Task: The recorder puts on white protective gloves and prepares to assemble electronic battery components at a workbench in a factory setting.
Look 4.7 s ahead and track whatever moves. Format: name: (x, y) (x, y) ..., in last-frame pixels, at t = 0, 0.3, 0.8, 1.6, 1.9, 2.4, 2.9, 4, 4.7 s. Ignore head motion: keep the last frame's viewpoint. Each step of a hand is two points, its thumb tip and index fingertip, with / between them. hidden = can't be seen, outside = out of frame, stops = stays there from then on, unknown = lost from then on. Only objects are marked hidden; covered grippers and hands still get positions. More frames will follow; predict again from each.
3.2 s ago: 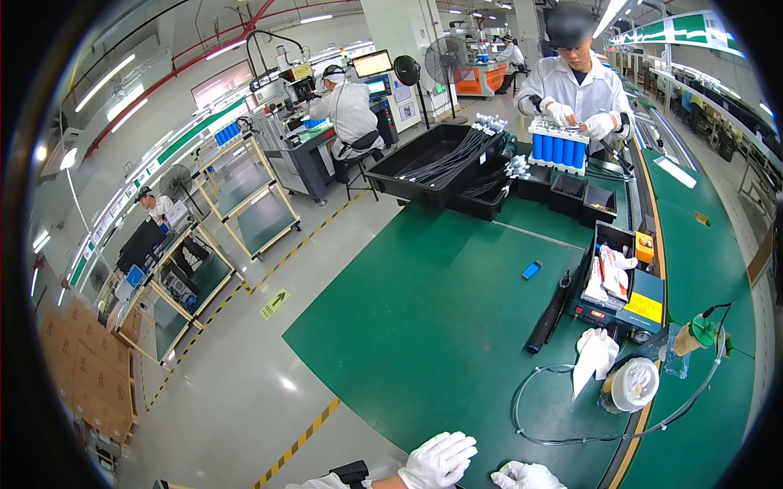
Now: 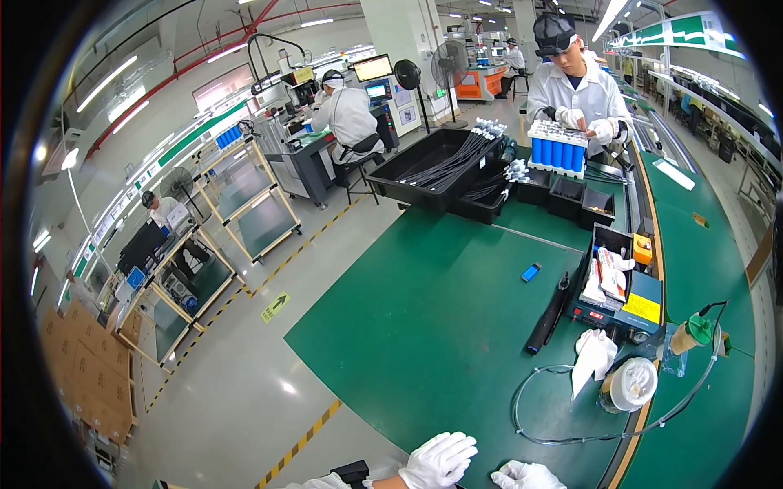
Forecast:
left hand: (465, 464)/(472, 452) (464, 463)/(473, 452) (464, 463)/(472, 453) (463, 461)/(471, 449) (480, 457)/(487, 438) (410, 447)/(404, 429) (451, 448)/(446, 430) (445, 448)/(448, 433) outside
right hand: (496, 476)/(504, 479) (495, 477)/(504, 480) (496, 477)/(505, 480) (492, 477)/(500, 478) (503, 481)/(512, 483) (504, 477)/(505, 462) (504, 479)/(508, 481) (494, 479)/(502, 479) (453, 387)/(452, 383)

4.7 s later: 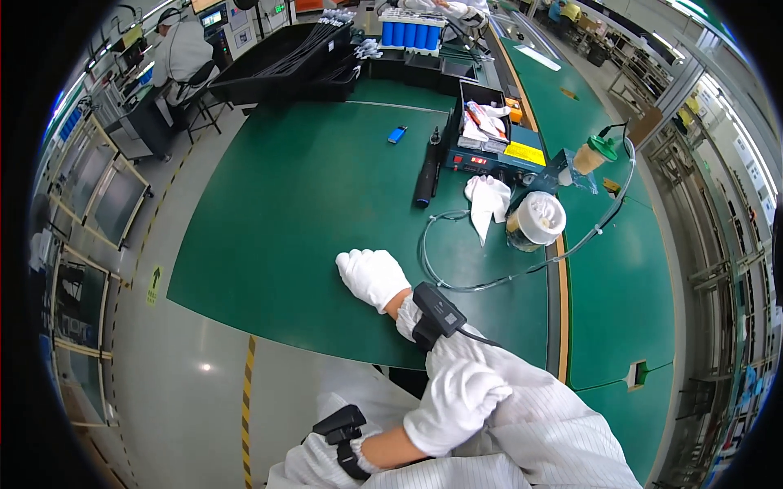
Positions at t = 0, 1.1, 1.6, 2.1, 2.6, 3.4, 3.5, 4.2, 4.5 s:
left hand: (498, 393)/(496, 384) (431, 344)/(427, 349) (414, 340)/(422, 343) (429, 326)/(424, 322) (429, 349)/(431, 348) (393, 341)/(382, 331) (288, 285)/(305, 294) (259, 263)/(274, 245) (463, 305)/(445, 246)
right hand: (350, 271)/(347, 268) (321, 241)/(334, 244) (322, 179)/(323, 199) (316, 131)/(282, 160) (392, 107)/(355, 126) (329, 267)/(336, 266) (344, 276)/(352, 272) (309, 366)/(310, 358) (317, 328)/(316, 322)

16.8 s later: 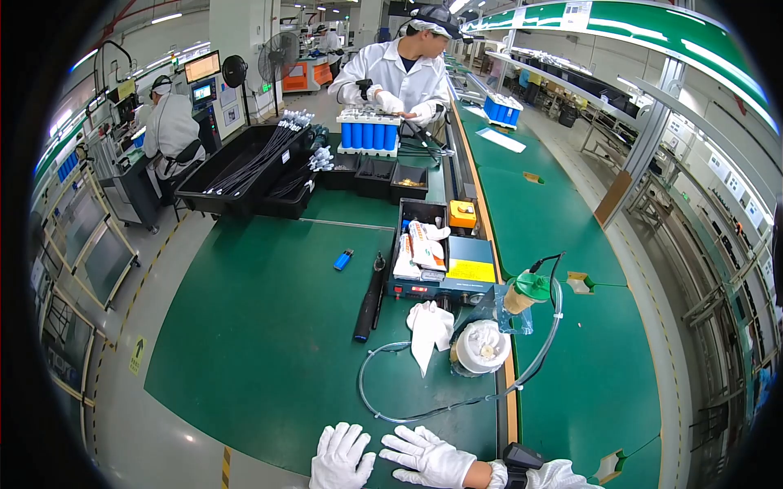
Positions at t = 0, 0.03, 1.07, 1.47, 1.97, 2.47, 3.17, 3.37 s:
white protective glove: hidden hidden (393, 478) (390, 478) (366, 442) (381, 436) stops
right hand: (398, 475)/(384, 452) (398, 475)/(384, 452) (405, 465)/(393, 445) (410, 464)/(392, 450) (416, 450)/(404, 435) (411, 444)/(406, 446) (414, 447)/(404, 443) (416, 448)/(405, 444)

